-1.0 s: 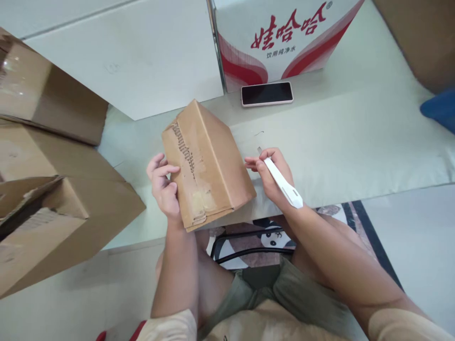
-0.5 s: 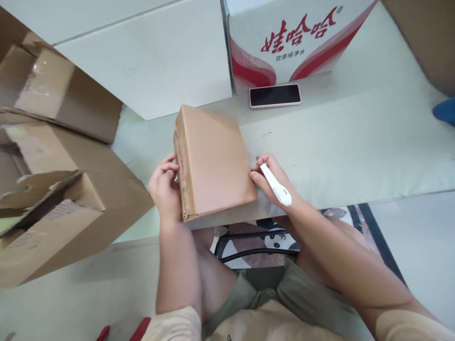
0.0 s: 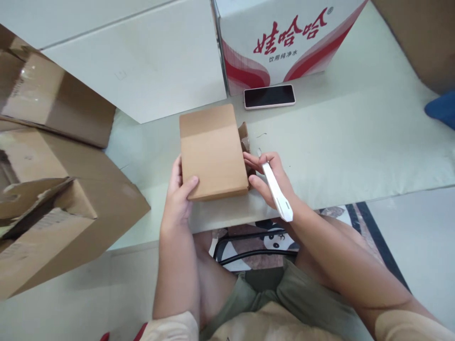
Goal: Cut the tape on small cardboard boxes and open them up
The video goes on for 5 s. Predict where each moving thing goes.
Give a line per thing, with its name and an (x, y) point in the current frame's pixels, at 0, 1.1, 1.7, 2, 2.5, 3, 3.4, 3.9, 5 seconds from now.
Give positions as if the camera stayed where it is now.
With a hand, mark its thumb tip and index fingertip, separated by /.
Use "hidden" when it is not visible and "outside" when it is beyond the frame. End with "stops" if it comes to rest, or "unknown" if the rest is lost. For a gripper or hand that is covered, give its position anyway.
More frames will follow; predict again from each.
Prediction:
small brown cardboard box: (213, 153) (228, 145) (235, 142) stops
white utility knife: (277, 189) (289, 176) (294, 169) stops
left hand: (193, 175)/(186, 154) (192, 172)/(198, 160) (218, 179)/(216, 159) (217, 179)/(214, 160) (217, 178)/(211, 156) stops
right hand: (247, 176)/(258, 166) (264, 163)/(274, 159) (270, 156)/(277, 159) (270, 157)/(276, 160) stops

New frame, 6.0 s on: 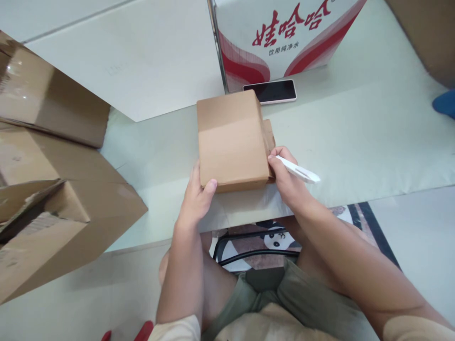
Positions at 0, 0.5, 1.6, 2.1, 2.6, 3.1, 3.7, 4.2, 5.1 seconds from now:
right hand: (269, 157)/(272, 161) (268, 157)/(272, 161) (267, 157)/(272, 161) (268, 157)/(272, 162) (268, 157)/(272, 162) (267, 157)/(271, 162) (267, 157)/(271, 162) (267, 158)/(271, 162) (271, 148)/(283, 150)

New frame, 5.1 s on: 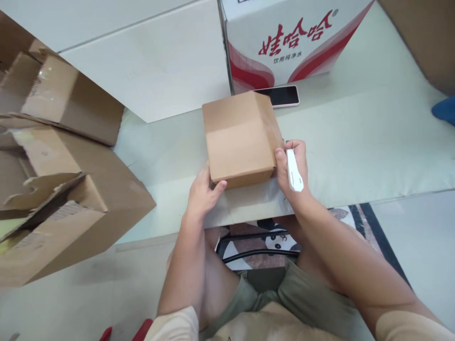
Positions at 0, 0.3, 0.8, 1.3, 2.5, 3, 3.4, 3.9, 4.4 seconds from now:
small brown cardboard box: (240, 138) (240, 140) (242, 141) (242, 142) (246, 143) (244, 160) (241, 165) (239, 172) (229, 168)
white utility knife: (294, 168) (304, 169) (302, 167) (302, 168) (314, 172) (327, 168) (328, 164) (323, 163) (322, 161)
left hand: (225, 181)/(219, 160) (204, 173)/(214, 161) (219, 170)/(217, 160) (215, 171)/(215, 162) (220, 173)/(218, 164) (213, 165)/(207, 153) (199, 164)/(199, 152) (202, 160)/(201, 162) (188, 171)/(187, 166)
right hand: (274, 147)/(285, 151) (279, 150)/(287, 151) (278, 152)/(287, 151) (279, 153)/(288, 151) (287, 148)/(293, 153) (285, 150)/(295, 154) (287, 147)/(293, 153) (283, 152)/(290, 155) (283, 151)/(292, 152)

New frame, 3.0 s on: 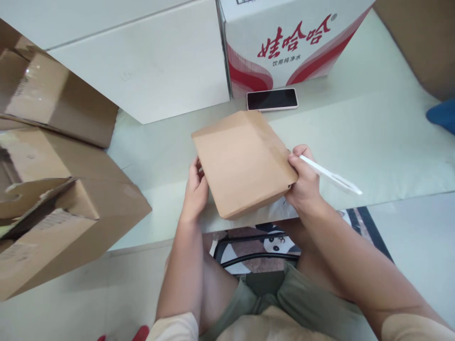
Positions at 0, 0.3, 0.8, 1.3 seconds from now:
small brown cardboard box: (244, 164) (241, 169) (239, 176) (229, 171)
white utility knife: (328, 173) (330, 169) (325, 168) (323, 166)
left hand: (212, 169)/(206, 156) (198, 167)/(198, 155) (201, 164)/(199, 165) (186, 175)/(186, 169)

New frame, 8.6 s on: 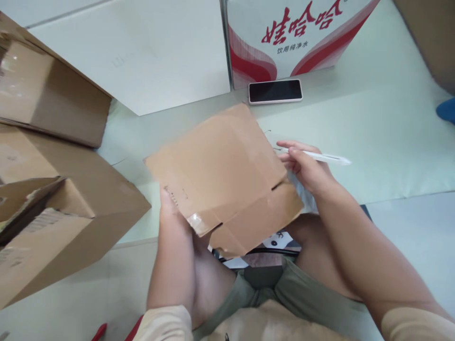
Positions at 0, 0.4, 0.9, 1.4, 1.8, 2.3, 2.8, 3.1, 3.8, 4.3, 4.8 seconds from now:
small brown cardboard box: (222, 180) (205, 149) (216, 137) (212, 143) (204, 129) (294, 81) (387, 31) stops
white utility knife: (316, 155) (326, 155) (330, 156) (306, 166) (301, 173) (356, 120) (407, 71) (271, 139) (89, 247) (289, 262) (305, 220)
small brown cardboard box: (68, 232) (68, 232) (68, 232) (68, 232) (68, 232) (68, 232) (68, 232) (68, 232) (31, 263) (210, 201) (226, 199)
left hand: (167, 161)/(188, 162) (138, 162)/(166, 153) (161, 172)/(164, 151) (145, 160)/(160, 149) (151, 154)/(158, 150) (168, 156)/(185, 165) (170, 154)/(185, 165) (40, 222)/(94, 223) unknown
right hand: (283, 148)/(276, 146) (290, 140)/(287, 146) (291, 140)/(289, 140) (264, 164)/(264, 152) (259, 166)/(268, 168) unknown

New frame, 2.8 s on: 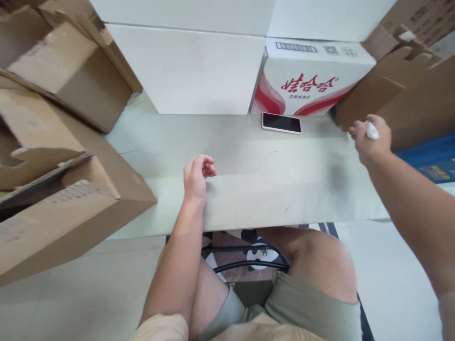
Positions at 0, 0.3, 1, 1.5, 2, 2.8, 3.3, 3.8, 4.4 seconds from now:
white utility knife: (372, 131) (291, 154) (129, 219) (320, 238) (321, 216) (341, 206) (341, 202) (388, 173) (348, 182)
small brown cardboard box: (77, 210) (77, 210) (27, 237) (241, 195) (256, 194) (209, 143) (274, 160) (287, 169) (285, 173)
left hand: (204, 151)/(212, 163) (119, 180)/(155, 193) unknown
right hand: (347, 127)/(355, 122) (268, 147)/(270, 138) (90, 211)/(101, 203) (277, 214)/(304, 221) (286, 201)/(308, 202) (322, 181)/(323, 178) (311, 183)/(316, 174) (411, 181)/(368, 163) (302, 166)/(305, 170)

